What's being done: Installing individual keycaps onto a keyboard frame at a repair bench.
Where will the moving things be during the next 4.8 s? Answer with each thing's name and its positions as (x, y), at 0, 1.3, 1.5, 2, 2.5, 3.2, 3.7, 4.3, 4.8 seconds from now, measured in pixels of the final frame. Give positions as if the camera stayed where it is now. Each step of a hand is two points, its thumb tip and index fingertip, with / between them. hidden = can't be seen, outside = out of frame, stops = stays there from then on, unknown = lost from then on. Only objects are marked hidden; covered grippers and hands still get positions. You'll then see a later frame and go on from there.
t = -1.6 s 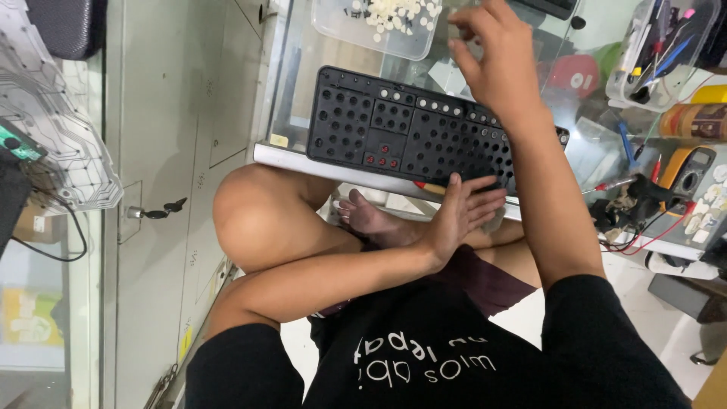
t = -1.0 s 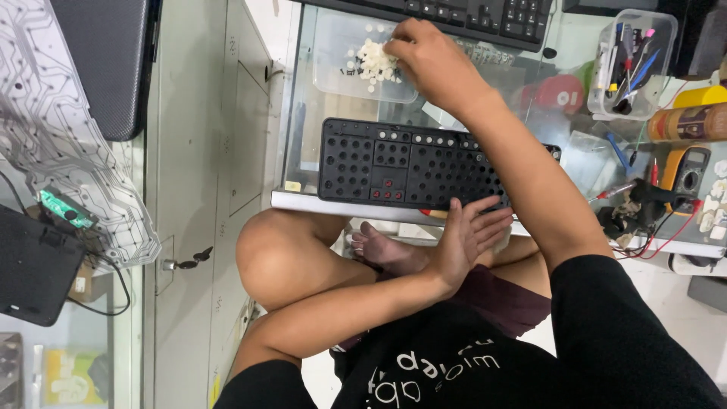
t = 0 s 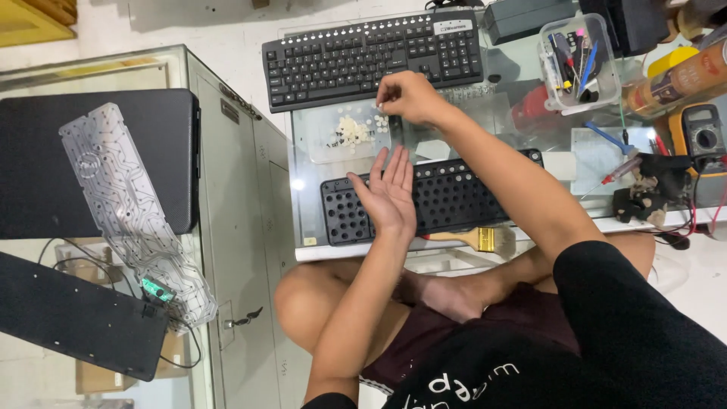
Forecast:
handful of small white rubber key domes: (383, 107) (426, 185) (430, 188) (475, 256) (513, 281) (508, 271) (503, 271) (501, 262) (447, 161)
left hand: (347, 176)/(387, 148) (408, 154)/(440, 139) (413, 158)/(444, 143) (470, 222)/(509, 224) (519, 246)/(557, 262) (512, 234)/(553, 249) (505, 236)/(547, 251) (500, 222)/(547, 235) (430, 120)/(477, 116)
right hand: (380, 110)/(379, 107) (442, 199)/(437, 192) (450, 203)/(445, 196) (549, 195)/(551, 194) (534, 170)/(537, 169) (540, 165)/(538, 162) (538, 164)/(536, 163) (543, 170)/(537, 165) (545, 176)/(535, 167)

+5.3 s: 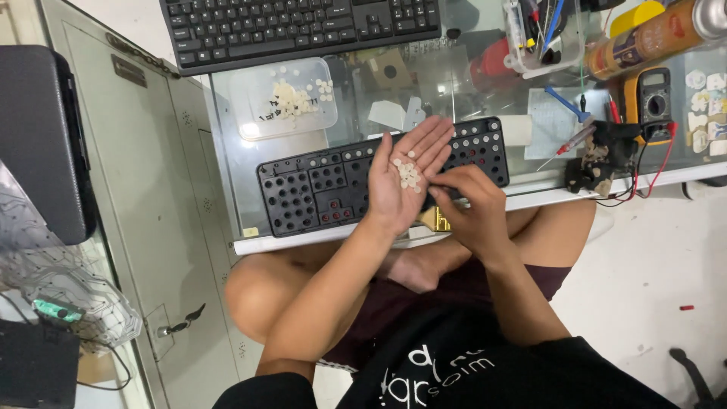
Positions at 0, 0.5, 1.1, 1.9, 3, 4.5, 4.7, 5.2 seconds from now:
left hand: (384, 130)/(435, 117) (381, 139)/(433, 128) (376, 134)/(419, 119) (371, 135)/(418, 118) (371, 138)/(417, 122) (375, 138)/(431, 122) stops
right hand: (434, 186)/(431, 178) (421, 187)/(416, 184) (490, 150)/(488, 149) (486, 159)/(479, 153) (466, 160)/(465, 157) (418, 188)/(416, 184) (416, 188)/(414, 185) (424, 174)/(426, 169)

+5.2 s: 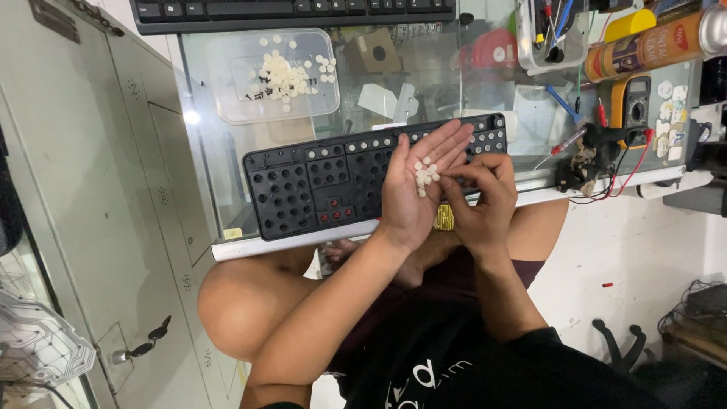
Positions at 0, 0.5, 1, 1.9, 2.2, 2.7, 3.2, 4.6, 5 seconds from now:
handful of small white rubber key domes: (426, 175) (427, 175) (418, 171) (407, 164) (419, 168) (416, 171) (409, 163) (425, 171) (409, 161)
left hand: (397, 134)/(455, 119) (399, 134)/(456, 119) (388, 133)/(447, 116) (379, 125)/(433, 106) (386, 127)/(446, 110) (386, 132)/(444, 113) (380, 124)/(435, 105) (396, 132)/(452, 118) (375, 121)/(433, 100)
right hand: (445, 174)/(447, 170) (438, 181)/(446, 171) (481, 164)/(481, 161) (478, 153)/(474, 148) (471, 169)/(472, 164) (467, 168)/(473, 163) (462, 154)/(464, 151) (450, 164)/(457, 160) (454, 155)/(457, 153)

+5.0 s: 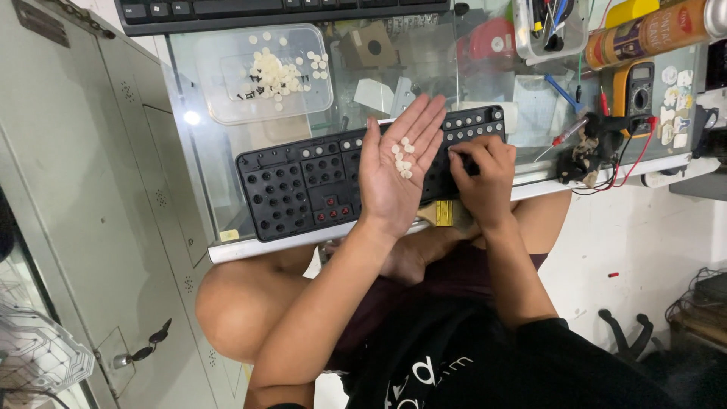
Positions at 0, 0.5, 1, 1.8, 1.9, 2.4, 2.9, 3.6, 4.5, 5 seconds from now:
handful of small white rubber key domes: (403, 158) (406, 160) (416, 165) (395, 153) (396, 155) (402, 156) (405, 160) (390, 151) (409, 158) (377, 144)
left hand: (368, 119)/(426, 95) (370, 122)/(429, 98) (380, 124)/(441, 103) (355, 120)/(413, 92) (356, 120)/(414, 93) (360, 124)/(419, 96) (361, 131)/(421, 96) (344, 122)/(406, 89) (361, 128)/(429, 97) (328, 117)/(391, 80)
right hand: (451, 151)/(454, 148) (450, 152)/(451, 150) (437, 184)/(428, 187) (442, 154)/(443, 152) (441, 156)/(441, 152) (438, 179)/(437, 173) (411, 178)/(410, 175) (430, 157)/(433, 154) (419, 169)/(420, 162) (450, 150)/(458, 149)

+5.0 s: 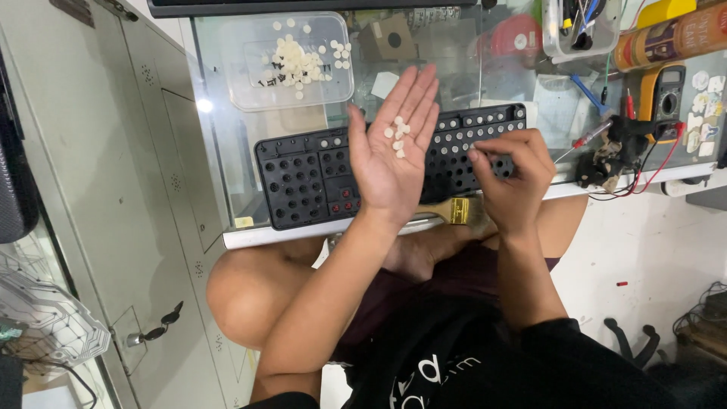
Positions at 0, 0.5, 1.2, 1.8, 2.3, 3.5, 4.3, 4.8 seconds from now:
handful of small white rubber key domes: (398, 135) (397, 135) (414, 142) (405, 136) (407, 141) (402, 135) (373, 124) (381, 127)
left hand: (350, 106)/(415, 70) (348, 106)/(415, 69) (365, 113)/(434, 76) (355, 110)/(424, 76) (356, 111)/(427, 78) (349, 109)/(420, 68) (315, 104)/(385, 55) (323, 105)/(394, 60)
right hand: (470, 145)/(478, 144) (437, 154)/(437, 151) (420, 169)/(425, 160) (432, 158)/(438, 157) (426, 155)/(433, 153) (414, 163)/(416, 161) (428, 156)/(429, 153) (430, 159)/(427, 155)

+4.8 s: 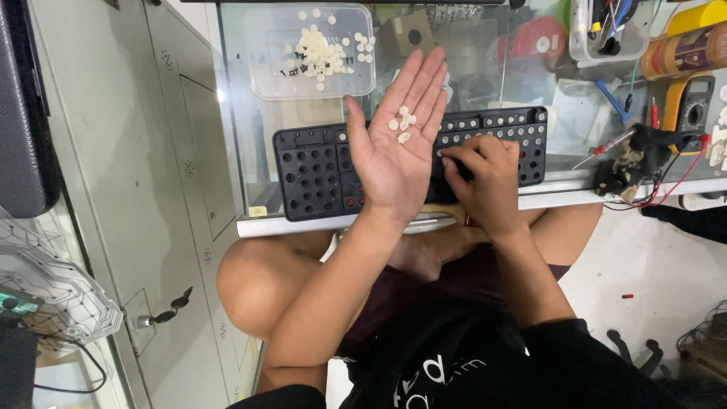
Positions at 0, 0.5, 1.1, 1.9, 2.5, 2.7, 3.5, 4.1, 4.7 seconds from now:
handful of small white rubber key domes: (403, 123) (434, 133) (436, 134) (380, 115) (413, 124) (425, 127) (383, 113) (388, 114) (391, 115)
left hand: (346, 98)/(421, 55) (378, 105)/(459, 70) (381, 105)/(462, 75) (317, 96)/(395, 42) (355, 99)/(432, 58) (368, 107)/(448, 65) (317, 98)/(396, 45) (325, 98)/(403, 47) (329, 98)/(406, 48)
right hand: (447, 158)/(444, 154) (452, 142)/(447, 141) (441, 141)/(443, 143) (440, 141)/(442, 141) (450, 160)/(453, 156) (423, 158)/(426, 148) (434, 155)/(431, 153) stops

